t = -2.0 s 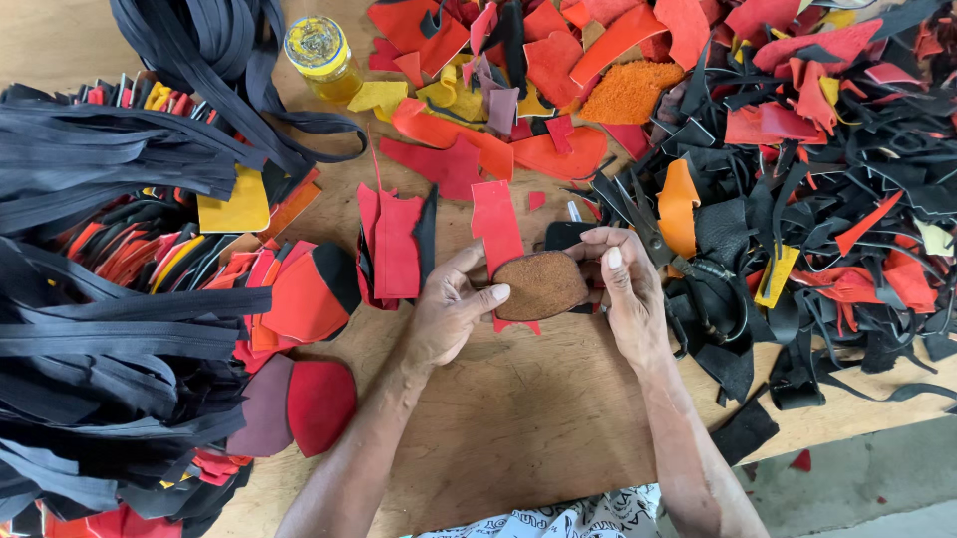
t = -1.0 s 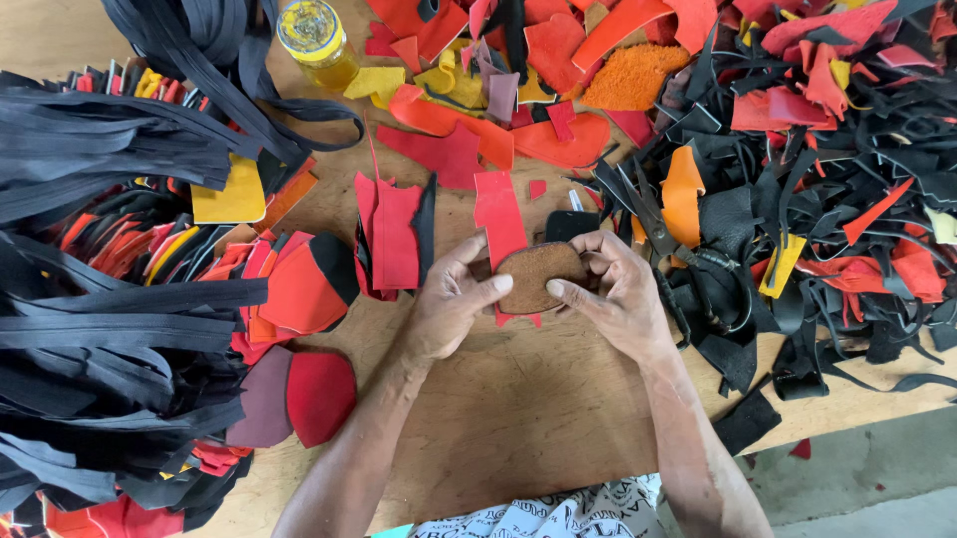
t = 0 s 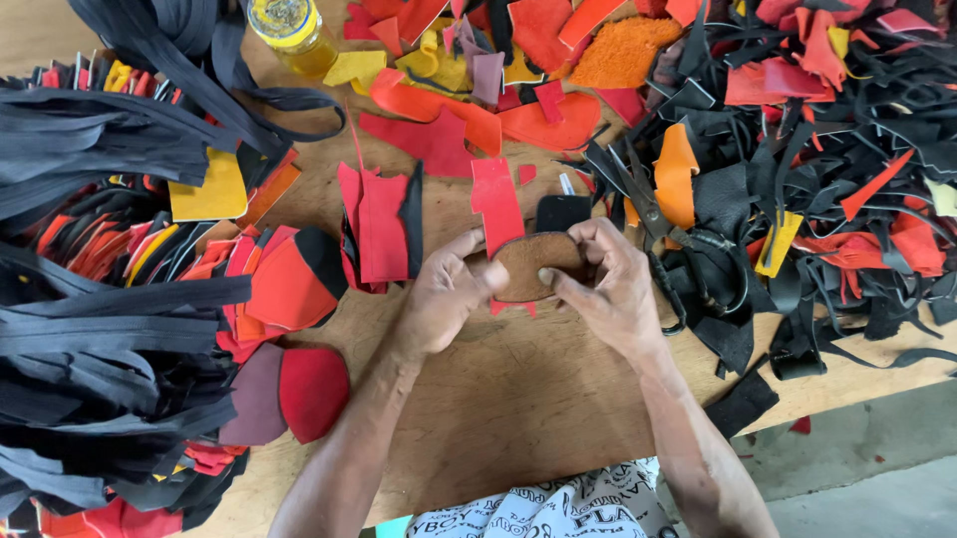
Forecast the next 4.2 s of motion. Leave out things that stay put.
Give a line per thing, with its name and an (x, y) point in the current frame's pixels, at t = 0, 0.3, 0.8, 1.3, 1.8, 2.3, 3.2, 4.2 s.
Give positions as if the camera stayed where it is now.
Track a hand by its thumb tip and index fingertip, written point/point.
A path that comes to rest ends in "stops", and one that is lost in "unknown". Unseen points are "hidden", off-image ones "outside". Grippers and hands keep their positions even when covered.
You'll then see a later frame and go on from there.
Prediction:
brown leather template: (537, 267) (531, 267) (512, 259) (537, 264) (543, 342) stops
red leather strip: (501, 223) (492, 221) (470, 209) (497, 215) (501, 251) (490, 253) (471, 257) (476, 169)
black rounded rectangular template: (562, 214) (562, 214) (562, 214) (562, 214) (569, 244) (582, 229) (501, 215) (501, 225)
black-handled scissors: (655, 223) (655, 223) (660, 240) (665, 242) hidden hidden (655, 232) (655, 232)
left hand: (506, 271)/(517, 231) (501, 273)/(504, 228) (471, 261)/(462, 225) (508, 272)/(508, 218) (492, 247)/(493, 245) (481, 247)/(482, 205) (454, 238)/(468, 186) (472, 245)/(477, 192)
right hand: (544, 272)/(565, 243) (594, 291)/(614, 259) (672, 305)/(696, 271) (685, 301)/(711, 260) (578, 261)/(589, 203) (571, 238)/(602, 193) (496, 199)/(503, 166) (496, 207)/(505, 173)

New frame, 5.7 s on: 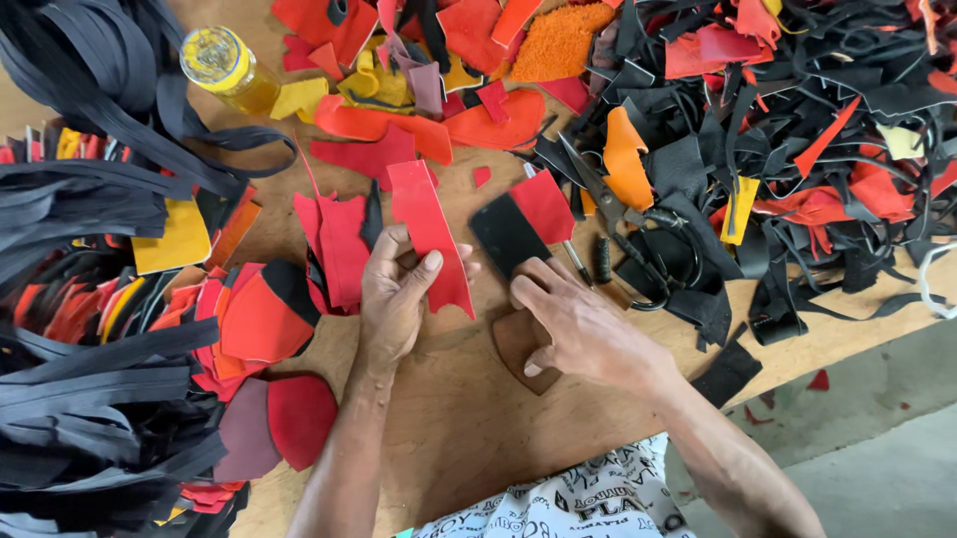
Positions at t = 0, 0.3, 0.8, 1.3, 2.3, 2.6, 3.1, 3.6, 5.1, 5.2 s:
brown leather template: (522, 350) (532, 298) (533, 250) (507, 252) (489, 247) (491, 248) (502, 268) (501, 276) (466, 256) (465, 255)
red leather strip: (429, 238) (449, 245) (455, 233) (450, 216) (440, 214) (441, 212) (462, 222) (477, 237) (411, 216) (407, 217)
left hand: (435, 252)/(434, 234) (446, 262)/(458, 229) (432, 269)/(468, 236) (431, 267)/(462, 229) (410, 264)/(456, 227) (415, 263)/(457, 229) (479, 280)/(470, 235) (495, 296)/(491, 256) (444, 269)/(436, 227) (444, 268)/(436, 226)
right hand: (527, 371)/(525, 306) (521, 309)/(530, 261) (529, 246)/(542, 223) (499, 247)/(511, 222) (480, 241)/(505, 232) (482, 244)/(506, 232) (495, 269)/(521, 242) (510, 286)/(513, 254) (542, 254)/(525, 196) (537, 257)/(519, 199)

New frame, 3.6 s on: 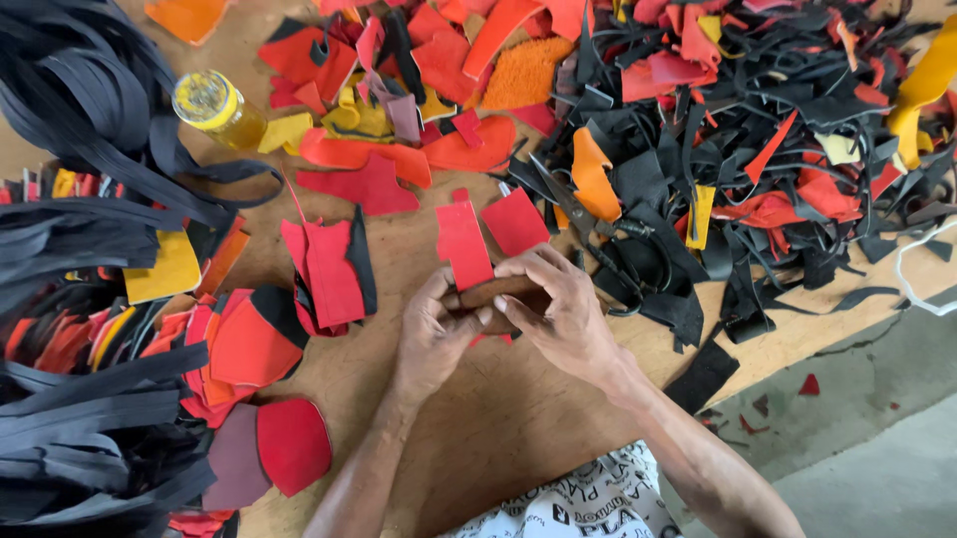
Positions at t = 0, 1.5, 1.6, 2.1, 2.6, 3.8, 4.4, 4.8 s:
brown leather template: (493, 293) (457, 275) (456, 275) (454, 274) (448, 278) (532, 228) (493, 213) (467, 253)
red leather strip: (468, 257) (405, 239) (400, 240) (398, 238) (392, 240) (489, 189) (439, 167) (412, 207)
wide crimson leather piece: hidden hidden hidden hidden hidden (668, 27) (541, 85) (497, 168)
irregular black leather scrap: hidden (489, 253) (487, 254) (439, 241) (438, 242) (597, 277) stops
left hand: (489, 312)/(483, 275) (438, 288)/(429, 248) (437, 287)/(429, 247) (435, 288)/(421, 246) (430, 288)/(417, 247) (520, 237)/(510, 200) (475, 227)/(461, 180) (452, 265)/(440, 220)
right hand: (501, 302)/(503, 271) (531, 270)/(512, 216) (527, 273)/(507, 218) (500, 289)/(492, 231) (509, 301)/(485, 242) (600, 94)/(610, 65) (557, 140)/(568, 82) (526, 201)/(516, 177)

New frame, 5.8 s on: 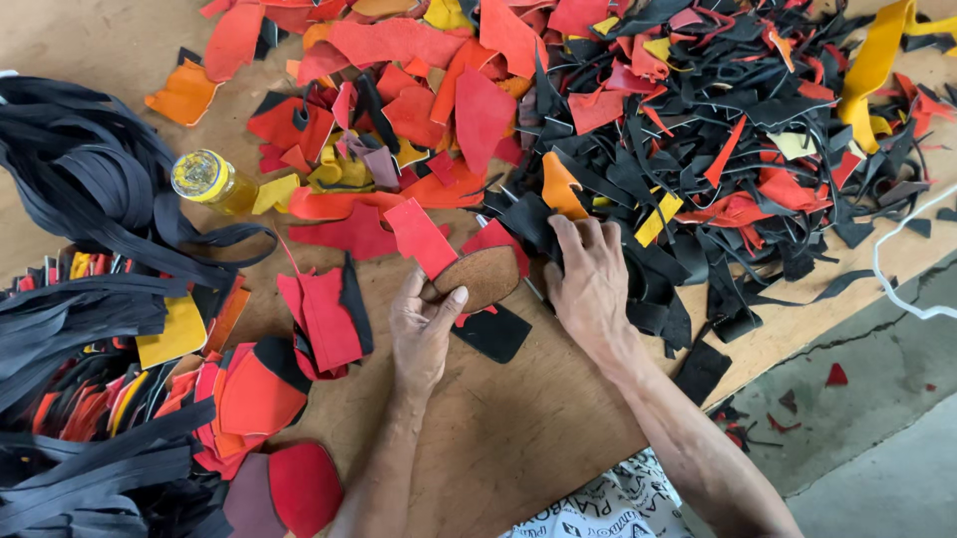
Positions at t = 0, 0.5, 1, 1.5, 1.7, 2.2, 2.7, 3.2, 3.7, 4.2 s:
brown leather template: (477, 279) (461, 284) (475, 289) (483, 293) (480, 293) (480, 295) (465, 284) (464, 282) (466, 292) (449, 285)
red leather strip: (426, 245) (408, 247) (427, 251) (437, 251) (433, 253) (434, 252) (412, 243) (412, 233) (415, 237) (396, 233)
black-handled scissors: hidden (493, 240) (527, 287) stops
long pointed black leather strip: hidden (618, 279) (618, 279) (609, 262) (609, 256) (620, 228) (526, 126) (459, 230) (454, 225) (479, 200)
black leather rectangle with thin tail: (700, 372) (700, 372) (700, 372) (616, 324) (611, 350) (611, 350) (611, 350) (611, 350) (611, 350) hidden
short dark leather strip: hidden hidden hidden hidden (613, 277) (568, 363) stops
left hand: (462, 291)/(447, 252) (439, 295)/(424, 254) (455, 301)/(444, 260) (466, 304)/(457, 261) (464, 302)/(455, 261) (462, 304)/(455, 264) (442, 294)/(434, 252) (442, 287)/(434, 243) (440, 293)/(440, 247) (424, 289)/(421, 240)
right hand: (553, 265)/(555, 215) (504, 259)/(502, 227) (636, 314)/(647, 267) (603, 326)/(660, 272) (613, 294)/(667, 238) (639, 233)/(669, 222) (542, 175)/(541, 181) (480, 262)/(475, 234) (468, 273)/(478, 255) (485, 264)/(479, 183)

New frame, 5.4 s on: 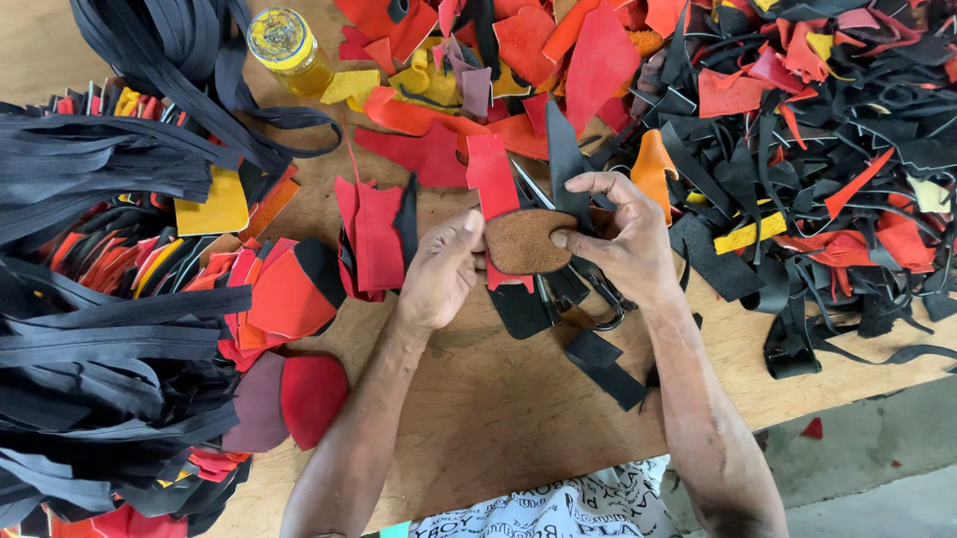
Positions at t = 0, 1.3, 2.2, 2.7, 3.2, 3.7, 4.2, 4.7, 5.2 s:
brown leather template: (529, 241) (508, 235) (524, 249) (512, 230) (497, 221) (489, 218) (490, 221) (496, 222) (503, 225)
red leather strip: (496, 191) (466, 180) (487, 186) (468, 175) (441, 169) (429, 167) (432, 169) (445, 167) (470, 163)
long pointed black leather strip: (568, 176) (562, 180) (531, 173) (568, 200) (544, 257) (527, 261) (529, 264) (549, 237) (586, 195)
left hand: (471, 214)/(506, 226) (489, 242)/(486, 196) (506, 255)/(505, 206) (494, 239)/(489, 191) (480, 234)/(470, 188) (474, 229)/(462, 184) (476, 232)/(463, 186) (478, 231)/(472, 190) (489, 232)/(483, 186)
right hand: (556, 239)/(569, 188) (570, 260)/(567, 172) (578, 283)/(546, 193) (581, 217)/(583, 181) (551, 260)/(539, 201) (535, 262)/(525, 215) (535, 257)/(525, 219) (561, 237)/(553, 209) (591, 216)/(595, 193)

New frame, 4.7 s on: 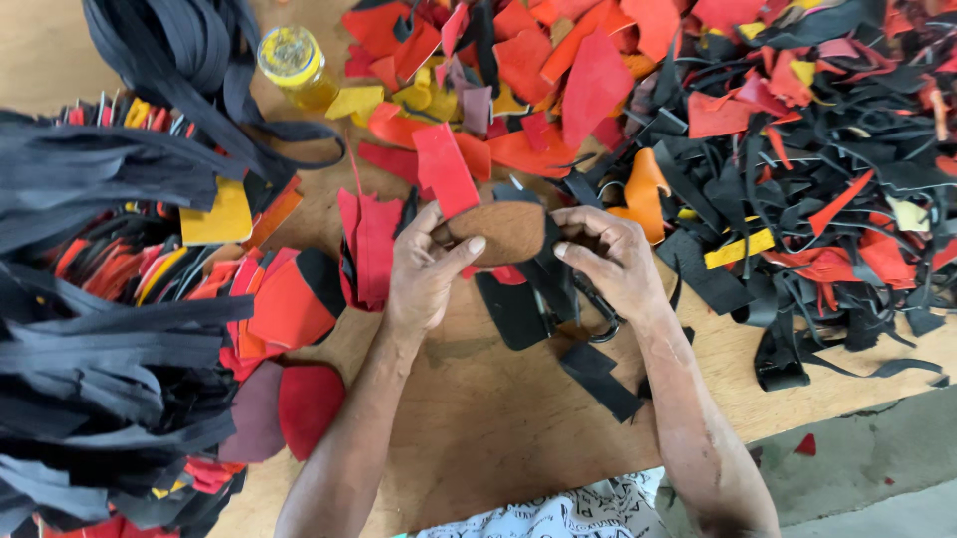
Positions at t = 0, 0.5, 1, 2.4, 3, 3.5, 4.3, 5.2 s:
brown leather template: (496, 233) (504, 236) (536, 231) (610, 230) (627, 214) (566, 238) (510, 253) (521, 252)
red leather strip: (450, 179) (470, 178) (495, 174) (534, 165) stops
wide crimson leather piece: (594, 85) (594, 85) (594, 85) (594, 85) (589, 118) (500, 236) (485, 255) (490, 251)
long pointed black leather strip: (549, 248) (582, 209) (595, 237) (563, 290) stops
left hand: (479, 242)/(473, 202) (489, 243)/(484, 198) (522, 237)/(507, 194) (594, 210)/(596, 183) (565, 129)/(560, 118) (486, 211)/(485, 188) (443, 261)/(484, 214) (498, 272)/(494, 218)
right hand: (559, 249)/(552, 221) (589, 228)/(592, 207) (600, 257)/(600, 214) (617, 225)/(631, 189) (634, 229)/(649, 208) (584, 249)/(589, 219) (528, 258)/(540, 248) (523, 248)/(534, 211)

